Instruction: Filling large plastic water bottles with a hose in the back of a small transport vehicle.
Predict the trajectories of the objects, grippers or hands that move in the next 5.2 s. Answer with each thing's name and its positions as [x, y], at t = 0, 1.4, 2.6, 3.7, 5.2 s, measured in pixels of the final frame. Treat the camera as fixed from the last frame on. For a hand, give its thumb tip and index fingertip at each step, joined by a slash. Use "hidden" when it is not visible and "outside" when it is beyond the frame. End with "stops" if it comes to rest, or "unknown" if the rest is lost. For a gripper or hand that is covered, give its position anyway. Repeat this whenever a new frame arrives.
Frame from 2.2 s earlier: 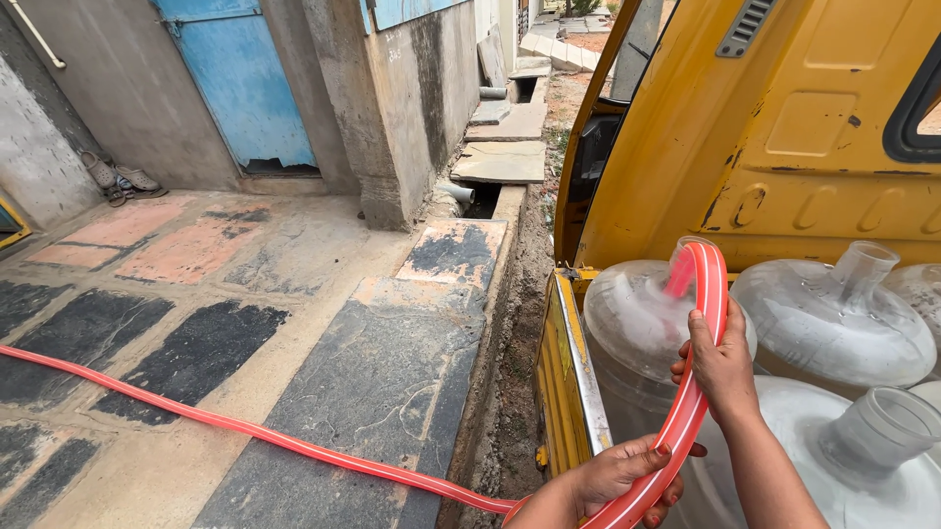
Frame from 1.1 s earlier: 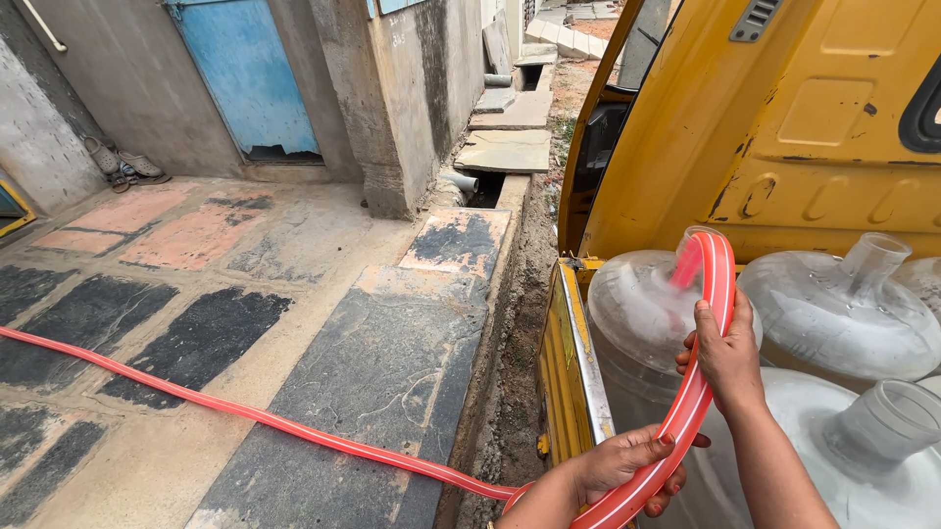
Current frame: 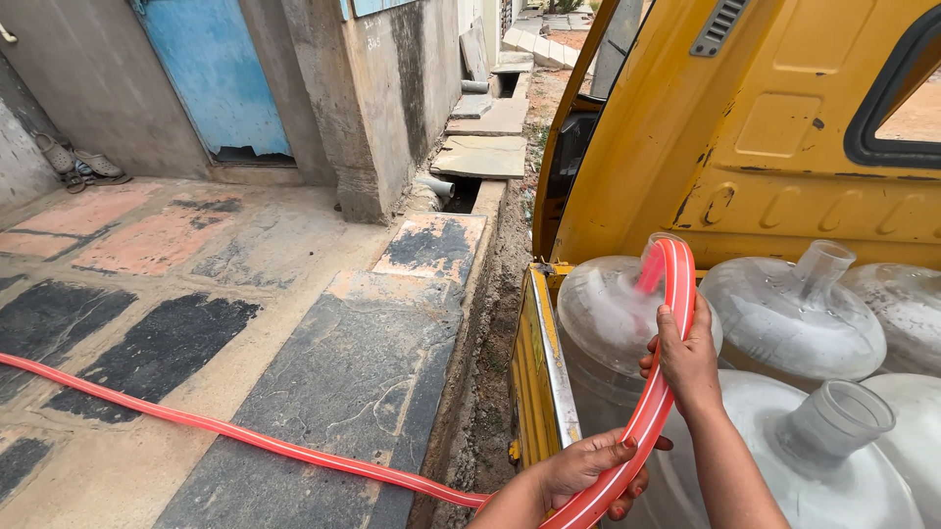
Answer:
left hand: [630, 435]/[663, 448] [636, 444]/[658, 456] [640, 438]/[666, 447] [645, 432]/[675, 439] [653, 483]/[674, 441]

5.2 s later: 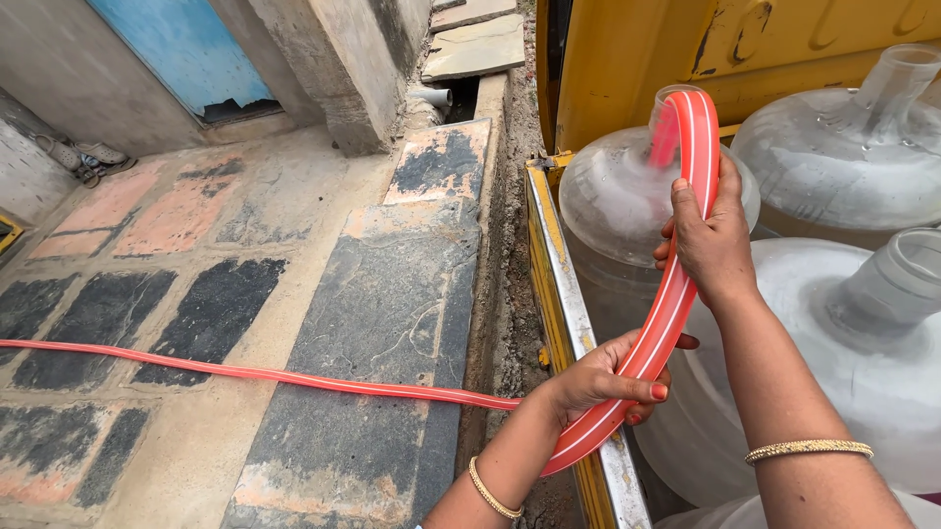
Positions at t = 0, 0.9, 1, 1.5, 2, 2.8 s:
left hand: [662, 394]/[690, 341] [640, 421]/[690, 345] [643, 432]/[685, 336] [631, 423]/[671, 330] [641, 420]/[679, 345] [664, 391]/[688, 355]
right hand: [681, 184]/[714, 150] [677, 186]/[709, 152] [677, 185]/[709, 150] [676, 191]/[708, 154] [673, 192]/[707, 156] [675, 196]/[702, 165]

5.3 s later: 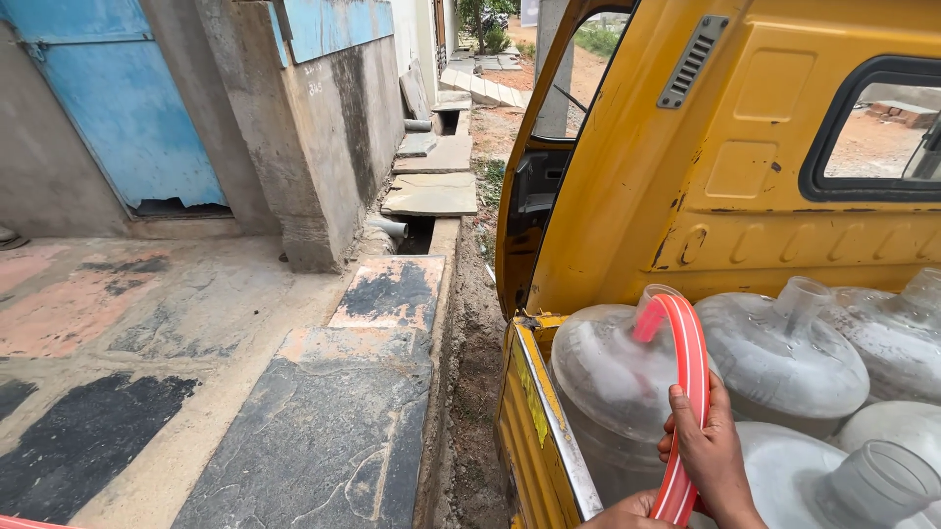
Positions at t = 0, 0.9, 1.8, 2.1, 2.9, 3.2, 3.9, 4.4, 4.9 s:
red hose with white stripes: [691, 404] [689, 416] [676, 417] stops
right hand: [677, 387]/[694, 367] [673, 407]/[676, 401] [659, 405]/[666, 393] stops

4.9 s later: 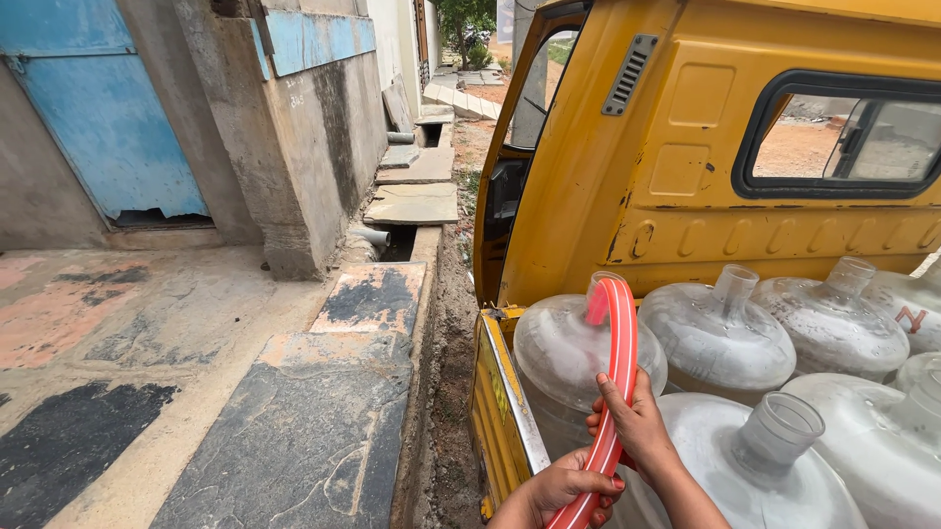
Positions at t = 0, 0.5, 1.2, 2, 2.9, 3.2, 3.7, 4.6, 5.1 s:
red hose with white stripes: [620, 385] [621, 385] [620, 385] [621, 383] [603, 389] [602, 389] [586, 397] [578, 389] [575, 388]
left hand: [616, 480]/[624, 467] [616, 482]/[623, 471] [617, 481]/[623, 471] [615, 481]/[623, 467] [599, 474]/[603, 460] [594, 471]/[598, 460] [589, 469]/[609, 450] [573, 470]/[598, 446] [571, 469]/[596, 446]
right hand: [603, 377]/[614, 368] [602, 376]/[612, 369] [602, 376]/[613, 367] [603, 377]/[614, 369] [593, 364]/[604, 350] [595, 362]/[604, 352] [634, 332]/[692, 281] outside outside

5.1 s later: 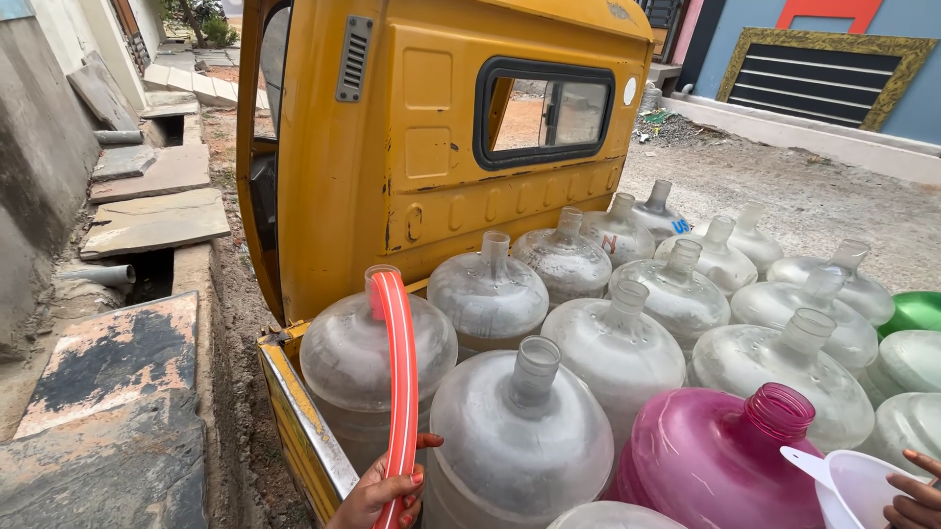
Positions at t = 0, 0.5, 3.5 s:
red hose with white stripes: [403, 394] [414, 412] [415, 389]
left hand: [416, 478]/[435, 441] [431, 481]/[450, 446] [428, 498]/[439, 488]
right hand: [885, 488]/[880, 446] [802, 425]/[799, 365] [410, 419]/[409, 397]

